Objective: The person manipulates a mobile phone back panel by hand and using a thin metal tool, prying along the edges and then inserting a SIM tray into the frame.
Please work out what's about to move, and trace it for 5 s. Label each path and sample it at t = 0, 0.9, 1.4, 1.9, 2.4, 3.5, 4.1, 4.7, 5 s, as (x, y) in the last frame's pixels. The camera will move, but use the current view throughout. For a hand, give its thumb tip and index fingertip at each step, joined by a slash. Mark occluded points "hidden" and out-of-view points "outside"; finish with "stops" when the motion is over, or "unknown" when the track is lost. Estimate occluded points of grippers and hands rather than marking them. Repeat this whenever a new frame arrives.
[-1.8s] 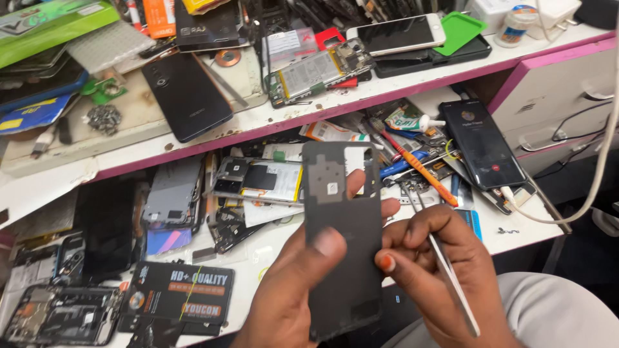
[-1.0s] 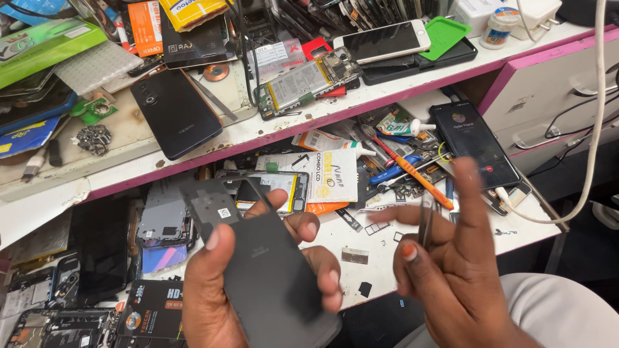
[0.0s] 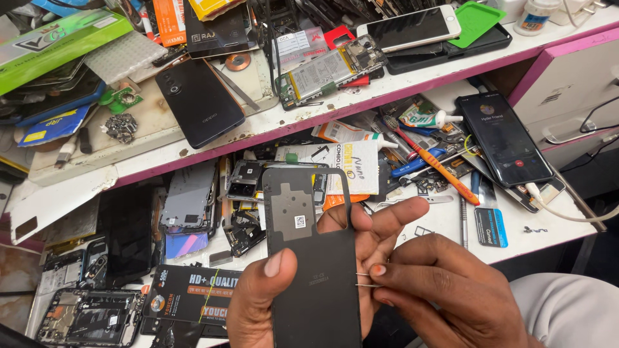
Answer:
metal tweezers: (411, 280) (404, 283) (405, 289) (411, 290) (408, 287) (402, 286) (404, 285) (402, 283) (401, 290)
left hand: (279, 249)/(369, 218) (283, 256)/(383, 201) (281, 252)/(388, 205) (278, 249)/(383, 228) (281, 252)/(379, 200) (293, 244)/(359, 173) (295, 246)/(355, 175) (283, 224)/(344, 175) (267, 209)/(345, 170)
right hand: (382, 299)/(379, 276) (385, 304)/(374, 284) (384, 309)/(377, 292) (387, 310)/(385, 286) (383, 307)/(379, 285) (384, 296)/(369, 275) (378, 306)/(384, 285) (380, 298)/(378, 280) (376, 308)/(377, 278)

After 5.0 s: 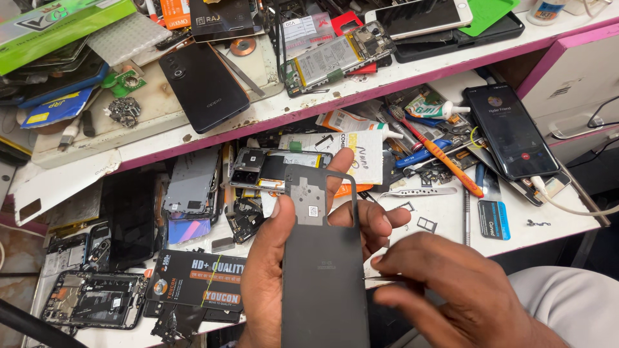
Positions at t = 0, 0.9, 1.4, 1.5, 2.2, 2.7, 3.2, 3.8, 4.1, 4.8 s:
left hand: (275, 196)/(355, 158) (278, 203)/(342, 161) (286, 204)/(345, 158) (285, 201)/(346, 156) (289, 204)/(347, 159) (286, 202)/(345, 158) stops
right hand: (384, 300)/(387, 269) (382, 299)/(379, 269) (377, 292)/(382, 272) (383, 294)/(383, 278) (380, 297)/(384, 275) (387, 298)/(384, 282) (387, 298)/(380, 288) (386, 302)/(386, 286) (375, 302)/(379, 284) (372, 307)/(375, 286)

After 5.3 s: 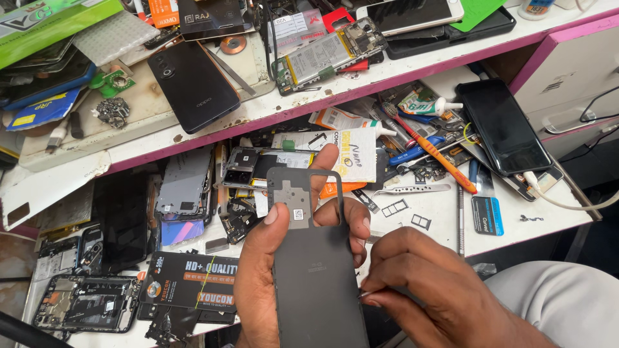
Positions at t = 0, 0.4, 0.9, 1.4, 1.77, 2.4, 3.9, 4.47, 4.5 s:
metal tweezers: (402, 287) (402, 285) (402, 285) (399, 286) (398, 288) (395, 293) (398, 297) stops
left hand: (273, 203)/(335, 156) (270, 203)/(331, 156) (270, 204)/(328, 155) (271, 208)/(331, 158) (269, 209)/(331, 159) (265, 204)/(328, 157) stops
right hand: (371, 304)/(369, 291) (370, 303)/(375, 287) (375, 303)/(375, 291) (370, 302)/(372, 286) (371, 308)/(370, 289) (377, 309)/(369, 300) (373, 320)/(376, 301) (376, 319)/(370, 306) (377, 319)/(370, 307)

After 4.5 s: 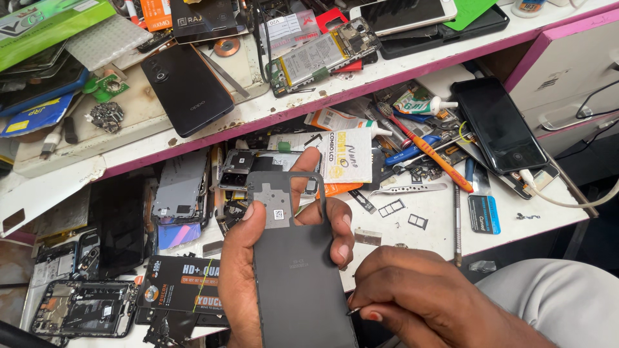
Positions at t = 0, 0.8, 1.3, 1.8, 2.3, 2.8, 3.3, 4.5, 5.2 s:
metal tweezers: (391, 301) (392, 304) (391, 304) (391, 306) (389, 307) (390, 305) (388, 307) (386, 310) (386, 314)
right hand: (371, 319)/(363, 307) (372, 323)/(368, 308) (372, 322)/(365, 310) (367, 323)/(367, 314) (371, 333)/(363, 310) (362, 330)/(363, 309) (365, 329)/(365, 313) (361, 333)/(364, 313) (363, 331)/(373, 329)

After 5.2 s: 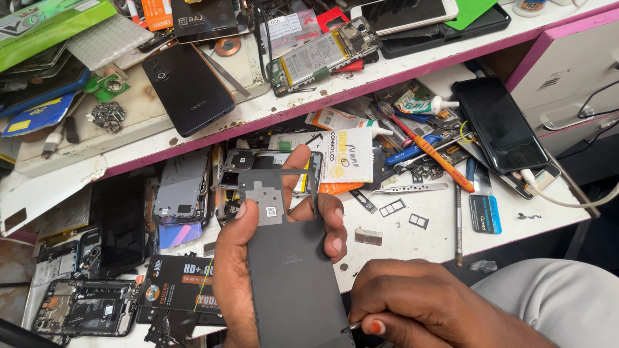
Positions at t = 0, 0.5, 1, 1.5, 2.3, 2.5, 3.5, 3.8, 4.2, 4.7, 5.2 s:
dark grey phone back panel: (289, 261) (290, 263) (288, 261) (286, 259) (282, 259) (286, 254) (299, 194) (303, 194) (308, 195) (304, 180) (304, 183)
metal tweezers: (387, 312) (387, 314) (386, 314) (386, 312) (383, 316) (385, 312) (403, 265) (409, 249) (404, 250) (409, 247) hidden
left hand: (242, 202)/(306, 156) (245, 203)/(307, 159) (242, 201)/(304, 157) (240, 200)/(300, 157) (235, 199)/(295, 154) (236, 199)/(291, 157) (333, 220)/(335, 182) (334, 223)/(334, 189) (340, 216)/(347, 201) (353, 231)/(338, 202) (334, 228)/(331, 199)
right hand: (364, 330)/(374, 327) (367, 330)/(370, 328) (362, 336)/(366, 328) (362, 337)/(365, 320) (362, 330)/(368, 331) (363, 338)/(366, 321) (378, 264)/(371, 257) (384, 250)/(379, 240) (380, 259)/(372, 248) (384, 251)/(380, 237) (577, 146)/(602, 126)

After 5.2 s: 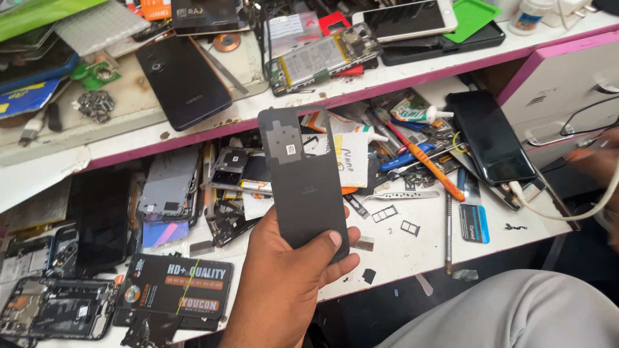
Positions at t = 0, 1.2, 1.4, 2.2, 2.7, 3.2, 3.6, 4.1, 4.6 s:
dark grey phone back panel: (306, 188) (311, 190) (309, 191) (306, 185) (315, 192) (283, 189) (285, 196) (285, 195) (297, 184)
metal tweezers: hidden (559, 161) (560, 161) (486, 208) (415, 253) (406, 255) (411, 255) (409, 262) (407, 260)
left hand: (335, 233)/(331, 205) (338, 233)/(337, 209) (337, 232)/(334, 208) (333, 228)/(332, 201) (297, 213)/(330, 201) (343, 219)/(354, 219) (356, 234)/(355, 222) (359, 234)/(351, 211) (358, 230)/(355, 220)
right hand: (565, 162)/(587, 143) (512, 166)/(548, 149) (515, 166)/(546, 149) unknown

